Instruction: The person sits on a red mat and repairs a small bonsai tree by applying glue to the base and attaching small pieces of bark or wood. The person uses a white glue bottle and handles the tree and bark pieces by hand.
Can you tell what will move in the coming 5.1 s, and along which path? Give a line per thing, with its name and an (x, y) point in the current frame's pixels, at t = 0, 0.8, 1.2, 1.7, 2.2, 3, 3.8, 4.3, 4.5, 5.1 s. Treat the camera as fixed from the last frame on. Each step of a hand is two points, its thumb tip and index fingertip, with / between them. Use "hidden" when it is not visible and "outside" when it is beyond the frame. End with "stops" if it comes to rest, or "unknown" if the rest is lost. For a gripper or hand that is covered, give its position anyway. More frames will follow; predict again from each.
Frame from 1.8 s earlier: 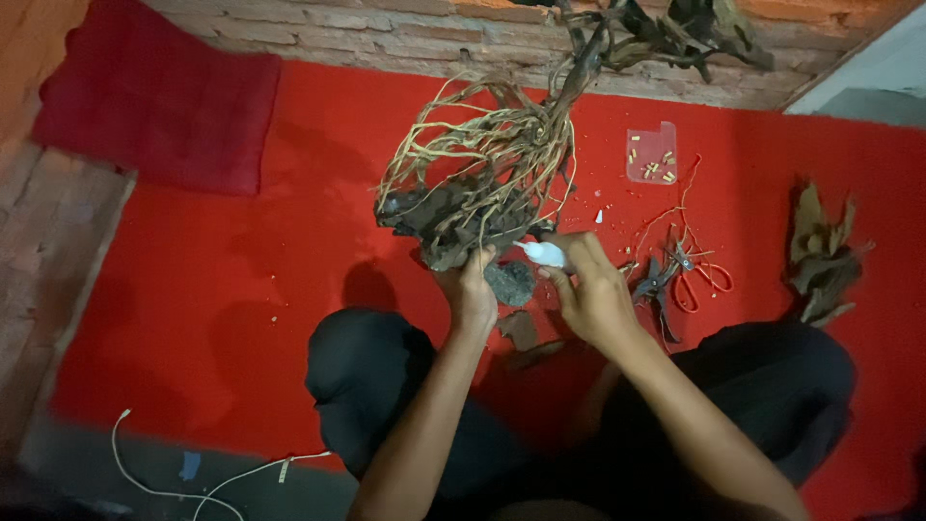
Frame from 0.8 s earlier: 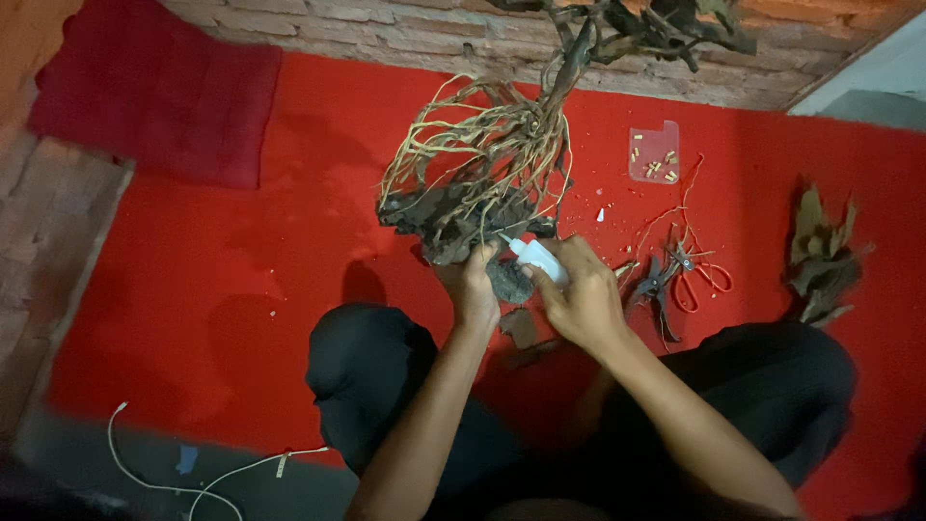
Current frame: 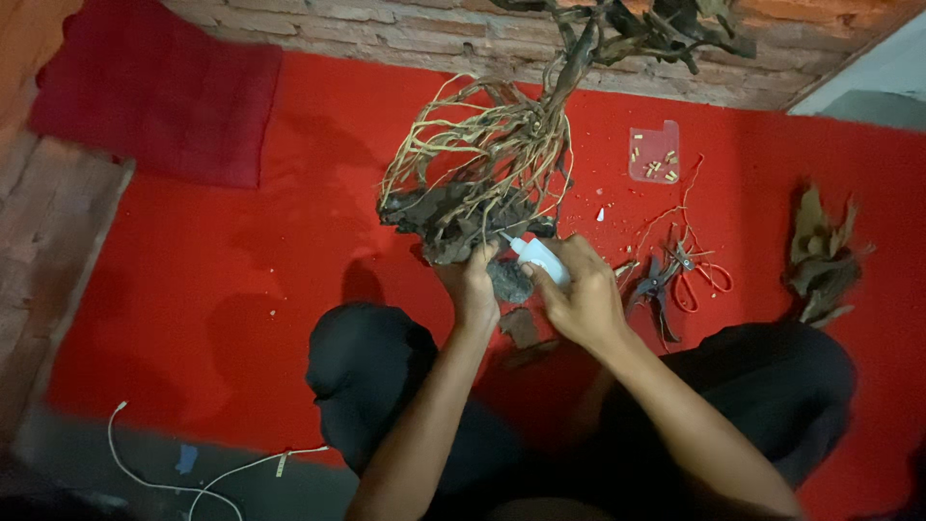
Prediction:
white glue bottle: (541, 260) (542, 259) (542, 259) (542, 259) (545, 257) (544, 260) (552, 254) (531, 271) stops
left hand: (496, 246)/(472, 224) (496, 240)/(475, 220) (497, 246)/(476, 227) (494, 244)/(468, 220) (493, 238)/(469, 216) (493, 232)/(463, 217) (490, 235)/(457, 220) (493, 235)/(463, 222) (491, 229)/(461, 215) (492, 228)/(458, 214)
right hand: (526, 272)/(536, 252) (527, 273)/(535, 252) (528, 271)/(534, 252) (527, 269)/(535, 251) (532, 271)/(539, 250) (529, 272)/(537, 253) (545, 277)/(554, 248) (516, 288)/(512, 236) (520, 289)/(512, 246) (520, 290)/(508, 248)

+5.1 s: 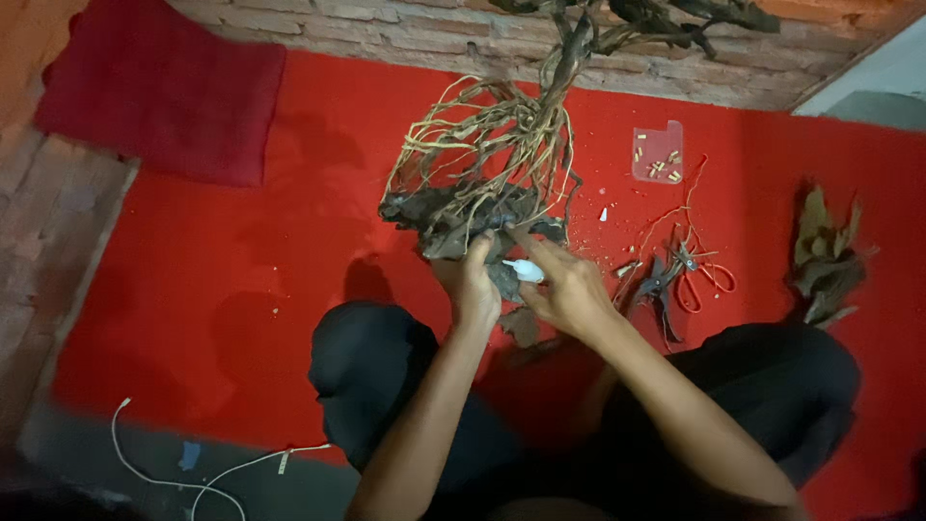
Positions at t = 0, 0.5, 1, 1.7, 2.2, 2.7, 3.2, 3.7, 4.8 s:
white glue bottle: (530, 271) (529, 271) (528, 271) (526, 272) (526, 272) (529, 270) (529, 270) (526, 271) (549, 269)
right hand: (523, 289)/(512, 247) (517, 288)/(510, 241) (520, 284)/(507, 240) (520, 289)/(509, 245) (521, 291)/(509, 245) (524, 290)/(512, 241) (521, 289)/(511, 239) (521, 286)/(508, 245) (533, 281)/(541, 233)

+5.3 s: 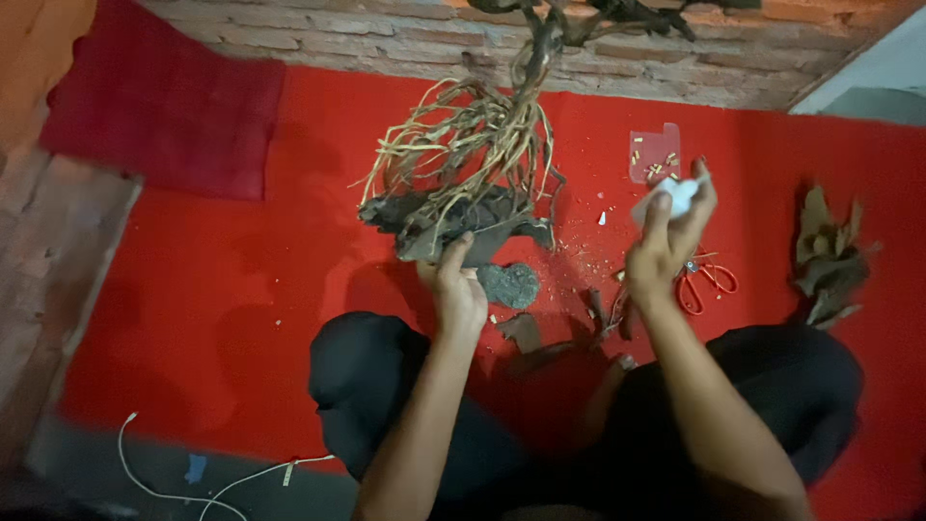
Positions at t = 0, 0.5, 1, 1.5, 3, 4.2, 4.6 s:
bonsai tree with exposed roots on a wood base: (476, 149) (468, 151) (484, 160) (491, 152) (528, 139) (584, 144) (563, 159)
white glue bottle: (667, 201) (590, 243) (583, 252) (576, 261) hidden hidden hidden
left hand: (467, 250)/(443, 238) (459, 240)/(436, 225) (466, 252)/(454, 244) (474, 234)/(457, 226) (519, 247)/(504, 234) (517, 262)/(527, 272) (496, 243)/(509, 220)
right hand: (668, 200)/(702, 170) (575, 241)/(586, 240) (572, 257)/(578, 253) (584, 227)/(607, 224) (558, 229)/(550, 249) (607, 223)/(594, 221) (590, 235)/(578, 225)

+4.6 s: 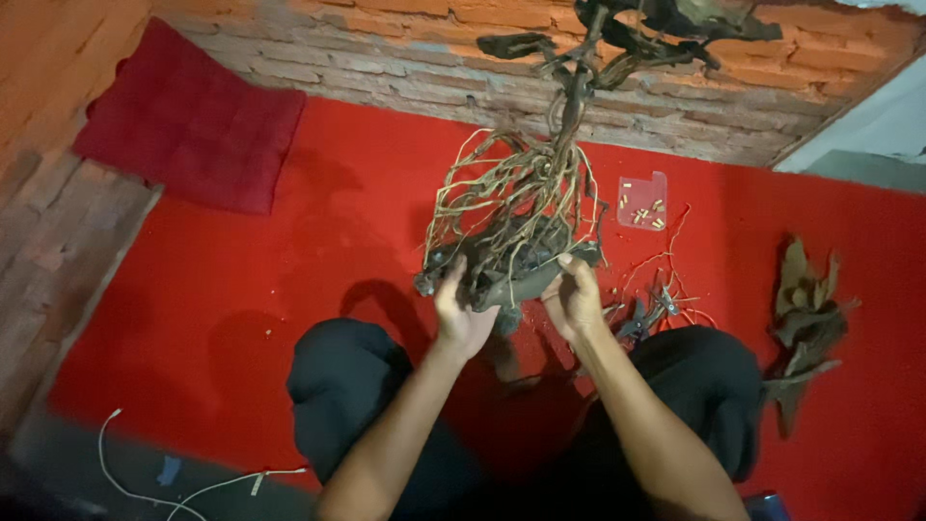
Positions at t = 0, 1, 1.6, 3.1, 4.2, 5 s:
bonsai tree with exposed roots on a wood base: (535, 192) (473, 184) (467, 188) (481, 193) stops
left hand: (467, 263)/(483, 244) (407, 263)/(424, 247) (412, 265)/(426, 245) (413, 256)/(435, 240) (406, 268)/(418, 251) (408, 260)/(424, 240)
right hand: (560, 264)/(551, 255) (525, 264)/(511, 267) (521, 271)/(520, 262) (506, 278)/(501, 276) (493, 289)/(487, 277) (510, 274)/(503, 266)

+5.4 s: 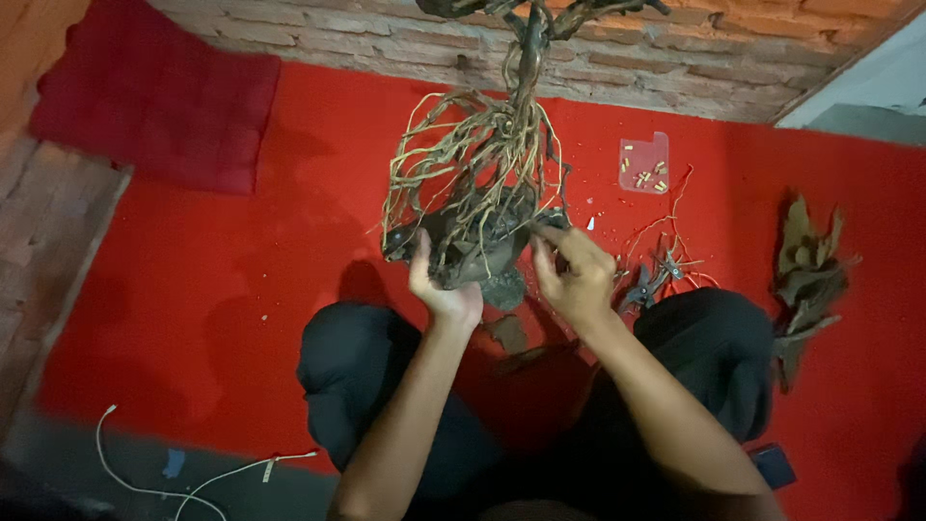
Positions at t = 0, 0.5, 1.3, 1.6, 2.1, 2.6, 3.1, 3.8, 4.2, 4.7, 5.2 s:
bonsai tree with exposed roots on a wood base: (491, 156) (499, 160) (499, 159) (499, 159) (497, 159) (499, 159) (497, 161) (428, 176) (423, 172) (427, 178) (433, 177)
left hand: (424, 239)/(432, 217) (429, 235)/(442, 214) (430, 236)/(440, 215) (429, 239)/(441, 217) (430, 237)/(442, 215) (433, 238)/(443, 218) (435, 242)/(443, 222) (376, 262)/(387, 236) (371, 265)/(384, 238) (376, 266)/(387, 234) (382, 264)/(394, 238)
right hand: (539, 247)/(534, 238) (552, 224)/(554, 218) (556, 227)/(552, 218) (541, 237)/(549, 220) (550, 236)/(556, 227) (520, 247)/(520, 249) (514, 245)/(518, 241) (567, 260)/(567, 256) (546, 301)/(555, 310) (549, 297)/(555, 301) (549, 292)/(550, 293)

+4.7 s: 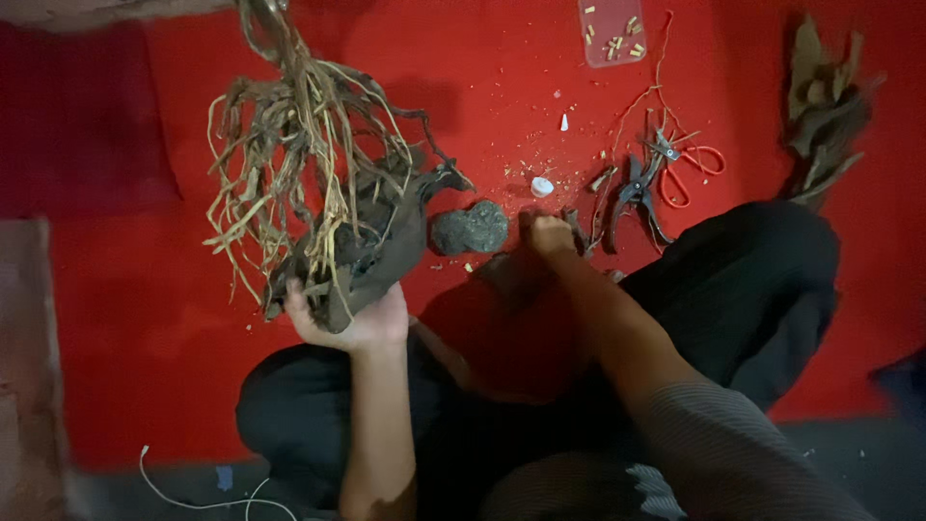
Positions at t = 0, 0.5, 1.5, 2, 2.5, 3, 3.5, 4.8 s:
bonsai tree with exposed roots on a wood base: (321, 159) (328, 156) (338, 150) (348, 144) (365, 123) (359, 120) (366, 118) (368, 120)
small sliver of bark: hidden hidden (495, 201) (495, 162) (538, 147) (501, 189) (468, 213) (447, 228)
left hand: (295, 292)/(299, 245) (302, 287)/(308, 246) (310, 281)/(315, 245) (337, 277)/(337, 255) (352, 264)/(346, 245) (347, 259)/(351, 247) (353, 261)/(350, 246) (357, 259)/(346, 235)
right hand: (528, 226)/(537, 227) (527, 221)/(529, 220) (505, 197)/(504, 196) (497, 160)/(496, 154) (549, 122)/(546, 118) (510, 176)/(505, 170) (478, 215)/(473, 208) (459, 230)/(453, 222)

